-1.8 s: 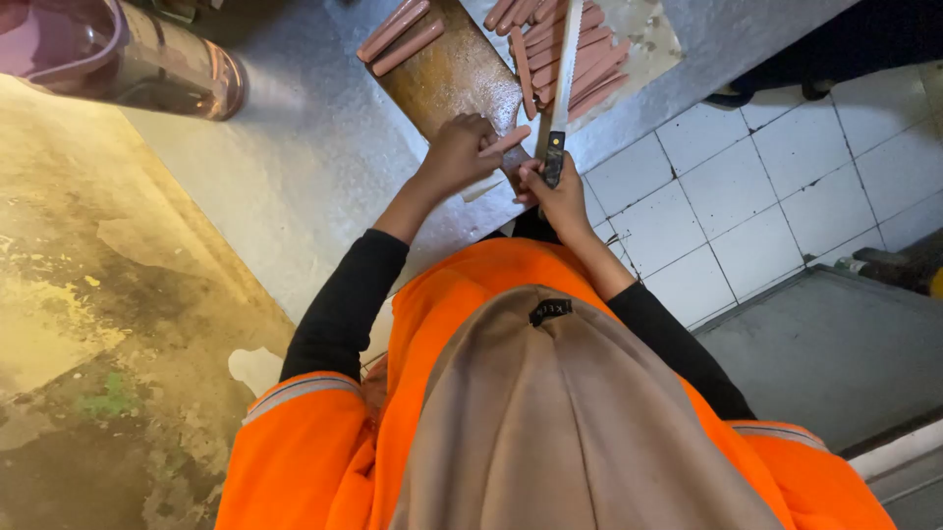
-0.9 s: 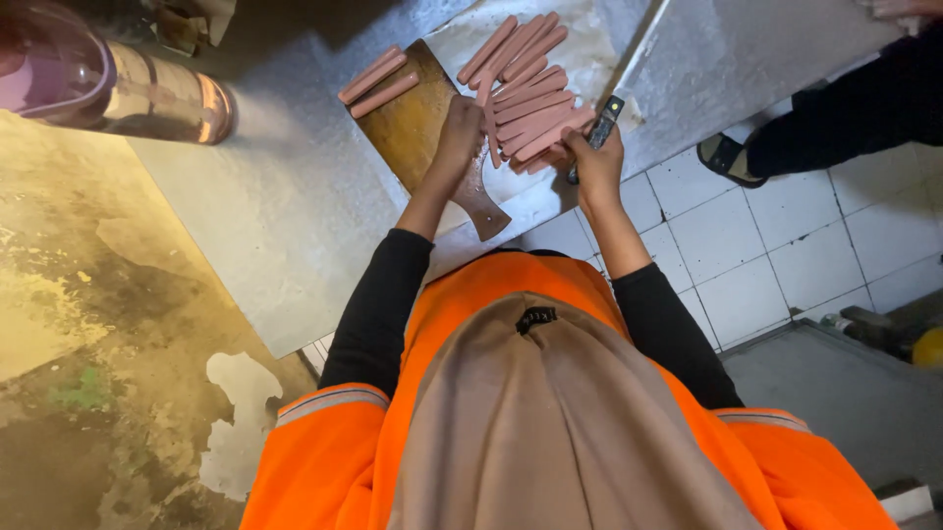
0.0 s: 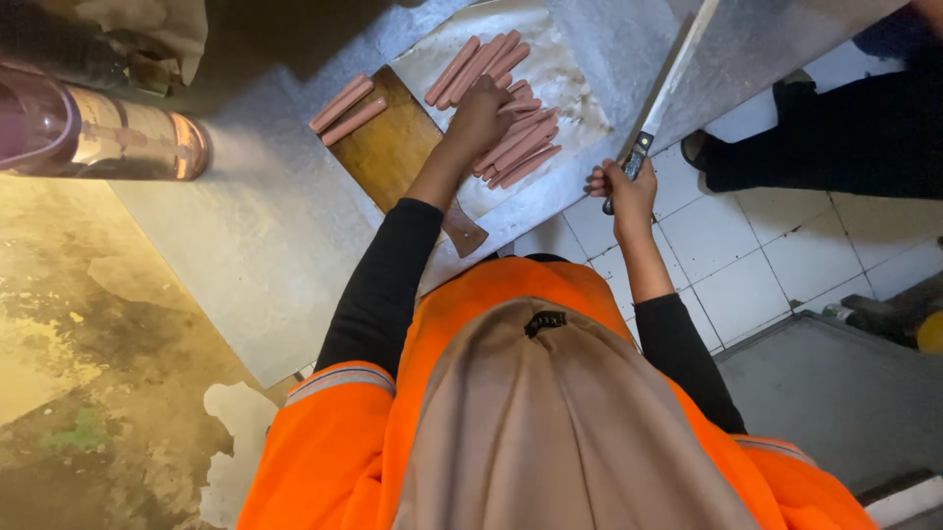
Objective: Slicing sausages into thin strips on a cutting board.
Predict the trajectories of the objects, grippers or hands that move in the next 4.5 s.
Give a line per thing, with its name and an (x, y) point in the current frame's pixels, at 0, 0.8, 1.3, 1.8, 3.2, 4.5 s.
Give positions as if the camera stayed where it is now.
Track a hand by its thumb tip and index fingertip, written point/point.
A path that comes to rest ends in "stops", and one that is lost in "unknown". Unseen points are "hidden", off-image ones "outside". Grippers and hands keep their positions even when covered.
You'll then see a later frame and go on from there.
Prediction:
long knife with black handle: (663, 100) (646, 126) (540, 150) (470, 188) (458, 197) (458, 198)
pink sausage: (354, 121) (354, 114) (413, 167) (434, 193) (437, 188) (442, 188)
left hand: (508, 115)/(514, 105) (369, 127)/(366, 102) (411, 156)/(397, 120) (431, 181)/(405, 158) (461, 207)/(424, 167) (469, 208)/(436, 166)
right hand: (609, 164)/(617, 158) (603, 188)/(605, 186) (549, 232)/(537, 224) (510, 254)/(511, 240) (501, 260)/(501, 243) (500, 265)/(509, 252)

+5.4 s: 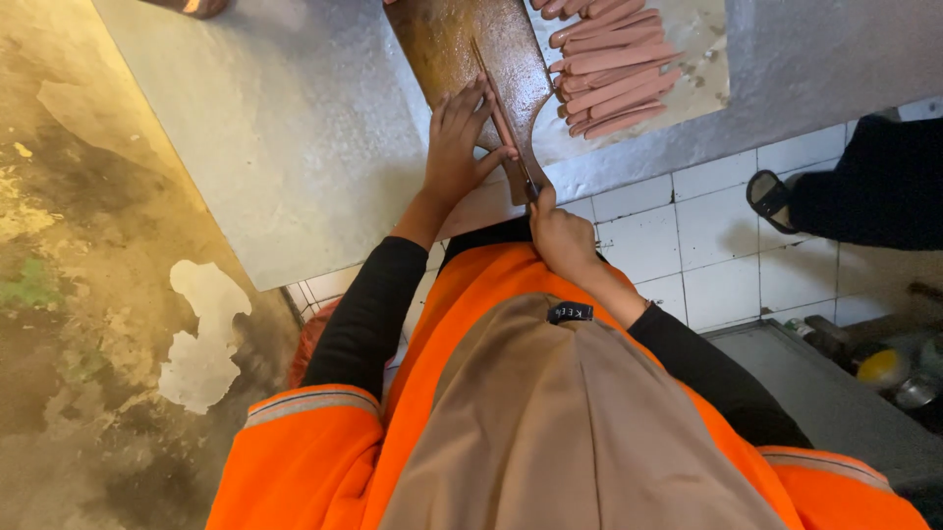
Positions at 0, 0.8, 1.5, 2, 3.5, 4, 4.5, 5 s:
long knife with black handle: (508, 132) (513, 137) (539, 132) (522, 121) (512, 130) stops
pink sausage: (498, 119) (498, 110) (495, 100) (495, 98) (496, 101) stops
left hand: (519, 151)/(495, 96) (518, 141)/(491, 89) (513, 134)/(490, 87) (518, 133)/(490, 81) (513, 127)/(493, 88) (513, 130)/(494, 86) (517, 136)/(498, 87) (519, 139)/(497, 91)
right hand: (535, 206)/(553, 190) (535, 211)/(557, 203) (559, 213)/(574, 208) (544, 206)/(559, 199) (540, 217)/(554, 210) (539, 217)/(552, 208) (541, 213)/(553, 207) (540, 208)/(556, 201)

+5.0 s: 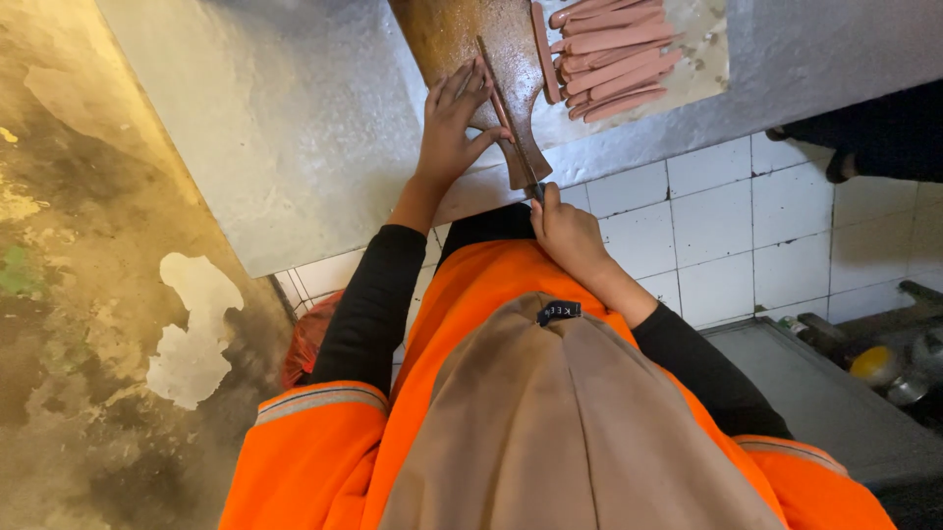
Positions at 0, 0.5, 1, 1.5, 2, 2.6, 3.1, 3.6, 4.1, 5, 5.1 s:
long knife with black handle: (510, 125) (508, 124) (502, 120) (494, 122) (486, 132) (489, 139) (524, 113) (583, 32) outside (713, 39) (712, 37)
pink sausage: (497, 102) (498, 103) (495, 105) (489, 113) (476, 121) (465, 127) (491, 107) (499, 101) (493, 103) (574, 34) (593, 45)
thin pink sausage strip: (544, 53) (544, 53) (544, 53) (544, 53) (544, 53) (544, 53) (544, 53) (544, 53) (544, 53) (571, 20) (594, 22)
left hand: (515, 135)/(495, 86) (516, 136)/(494, 89) (515, 137)/(495, 94) (457, 85)/(466, 56) (445, 77)/(443, 73) (447, 110)/(452, 97) (483, 103)/(456, 88) (496, 99)/(486, 87) (498, 83)/(488, 76) (569, 51)/(583, 29) (589, 53)/(599, 32)
right hand: (537, 205)/(552, 198) (534, 198)/(551, 191) (529, 191)/(551, 178) (532, 197)/(550, 188) (517, 190)/(536, 188) (509, 196)/(523, 194) (528, 180)/(522, 191) (547, 121)/(556, 121) (573, 82)/(584, 80) (649, 103)/(661, 106) (650, 104)/(661, 109)

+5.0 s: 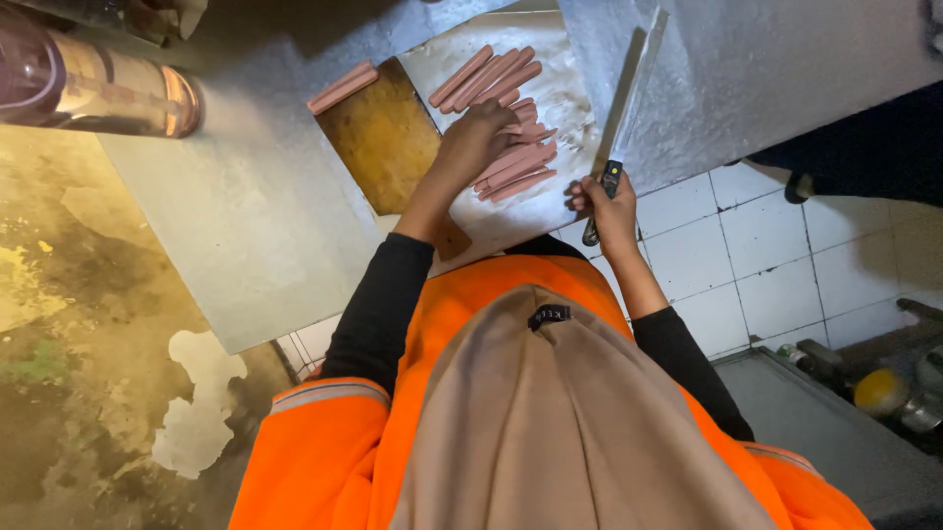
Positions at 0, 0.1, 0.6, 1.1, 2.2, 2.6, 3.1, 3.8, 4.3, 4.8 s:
long knife with black handle: (625, 125) (624, 124) (612, 132) (609, 144) (489, 167) (484, 164) (483, 166) (481, 166) (483, 164) (491, 180)
pink sausage: (508, 134) (527, 139) (582, 107) stops
thin pink sausage strip: (491, 132) (514, 129) (524, 133) (581, 118) stops
pink sausage: (345, 91) (345, 91) (345, 91) (361, 83) (464, 149) (472, 149) (468, 146) (459, 146) (465, 149) (476, 154)
left hand: (510, 145)/(518, 127) (528, 144)/(533, 127) (518, 129)/(545, 104) (376, 92)/(369, 68) (472, 167)/(455, 130) (484, 167)/(466, 136) (483, 169)/(464, 135) (482, 174)/(463, 138) (492, 184)/(466, 134) (491, 184)/(470, 139)
right hand: (584, 177)/(595, 179) (585, 178)/(595, 181) (578, 189)/(582, 188) (578, 197)/(583, 196) (510, 234)/(513, 216) (510, 233)/(518, 217) (508, 235)/(523, 225) (502, 229)/(520, 223) (500, 223)/(522, 218) (507, 241)/(529, 231)

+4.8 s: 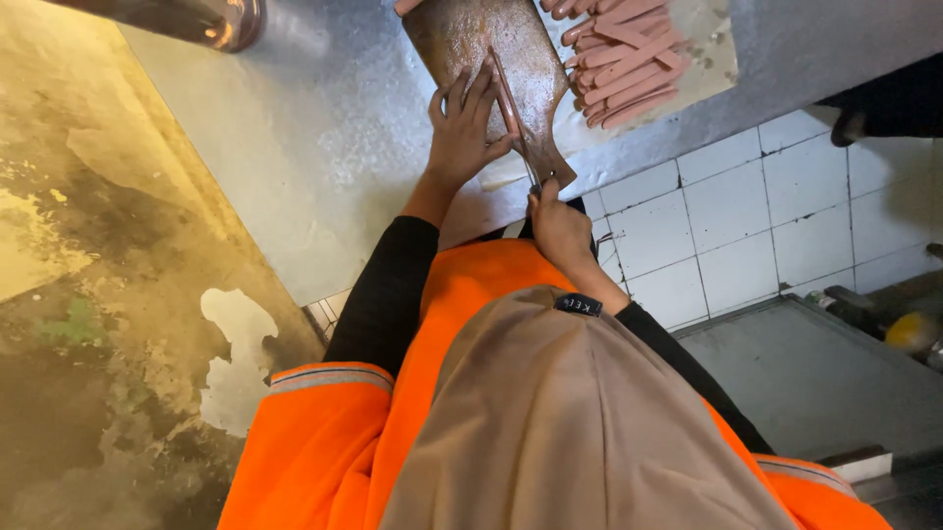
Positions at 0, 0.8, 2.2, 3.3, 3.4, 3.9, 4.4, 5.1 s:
long knife with black handle: (517, 130) (528, 142) (524, 127) (520, 112) (521, 110) (514, 105) (512, 122) (512, 128)
pink sausage: (504, 100) (506, 96) (510, 95) (508, 93) (508, 92) (507, 94) (503, 113) (508, 122)
left hand: (518, 134)/(495, 81) (522, 133)/(497, 83) (523, 124)/(505, 84) (523, 127)/(509, 86) (524, 126)/(508, 86) (521, 126)/(506, 85) (481, 78)/(485, 70) (475, 90)/(478, 86)
right hand: (533, 199)/(557, 188) (554, 222)/(575, 221) (541, 202)/(555, 187) (537, 187)/(558, 184) (536, 186)/(557, 183) (528, 178)/(548, 169) (549, 182)/(565, 175) (560, 190)/(576, 191)

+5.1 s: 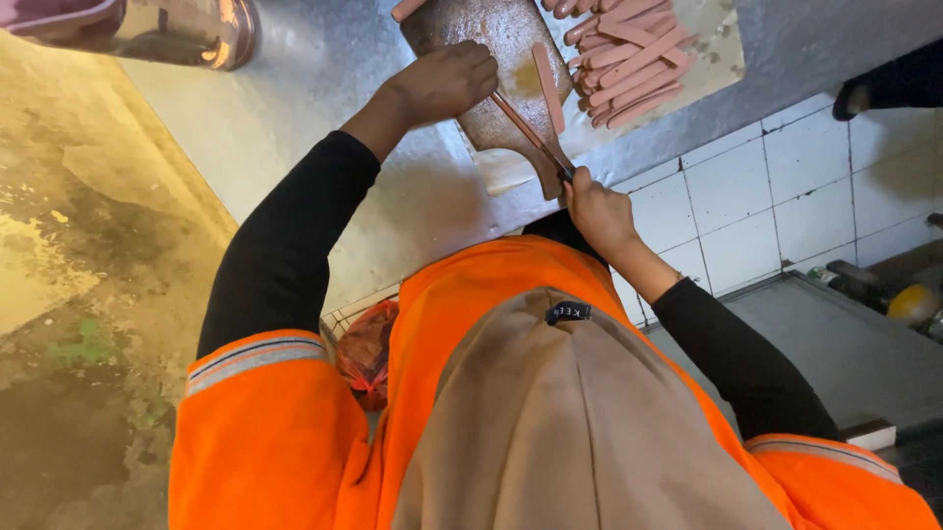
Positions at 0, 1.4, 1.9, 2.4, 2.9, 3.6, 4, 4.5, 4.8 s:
long knife with black handle: (519, 122) (552, 100) (624, 60) (624, 39) (565, 37) (638, 33) (660, 31) outside outside
pink sausage: (514, 116) (528, 89) (499, 92) (489, 111) (470, 122) (473, 98) (510, 62) (565, 68) (521, 75)
thin pink sausage strip: (548, 88) (548, 88) (548, 88) (548, 88) (548, 88) (479, 110) (513, 75) (571, 79) (526, 99)
left hand: (480, 86)/(483, 81) (526, 72)/(520, 63) (527, 108)/(504, 78) (498, 105)/(492, 91) (454, 94)/(440, 63) (480, 129)/(458, 110) (502, 98)/(500, 64) (561, 100)/(581, 53) (490, 61)/(495, 46)
right hand: (570, 184)/(586, 184) (579, 168)/(577, 190) (612, 135)/(606, 153) (611, 118)/(605, 131) (549, 132)/(562, 133) (602, 122)/(612, 126) (617, 112)/(622, 119) (619, 87)/(630, 85) (556, 65)/(566, 39)

